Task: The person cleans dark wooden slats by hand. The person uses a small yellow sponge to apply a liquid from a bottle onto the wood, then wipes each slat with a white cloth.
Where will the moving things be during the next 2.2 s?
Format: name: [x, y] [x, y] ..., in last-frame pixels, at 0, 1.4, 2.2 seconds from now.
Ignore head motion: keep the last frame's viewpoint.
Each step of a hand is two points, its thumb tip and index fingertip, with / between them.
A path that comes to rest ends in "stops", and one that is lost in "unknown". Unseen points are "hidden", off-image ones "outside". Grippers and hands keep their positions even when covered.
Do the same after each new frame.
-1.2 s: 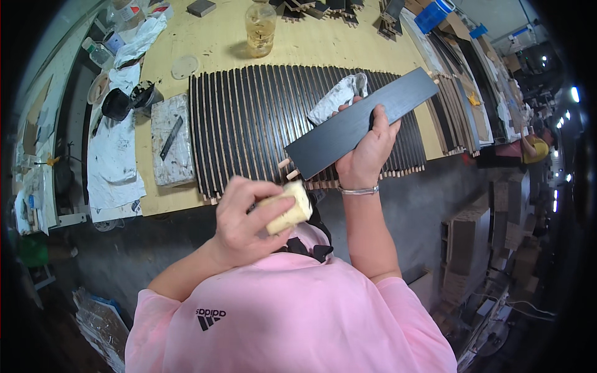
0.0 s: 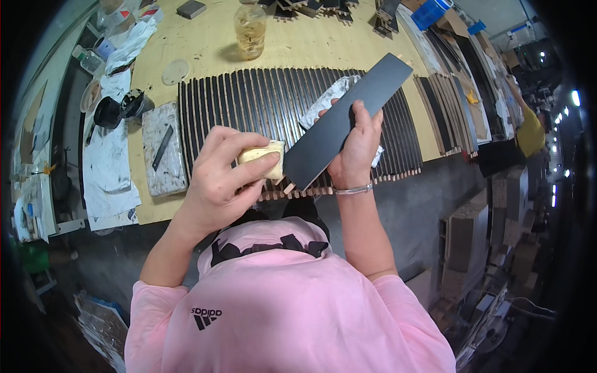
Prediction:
small yellow sponge: [263, 160] [231, 145] [222, 124]
dark wooden slat with dowels: [347, 121] [321, 122] [299, 165]
left hand: [260, 187]/[279, 167] [221, 166]/[233, 138] [208, 137]/[222, 114]
right hand: [357, 102]/[360, 95] [339, 104]/[309, 111] [317, 159]/[293, 169]

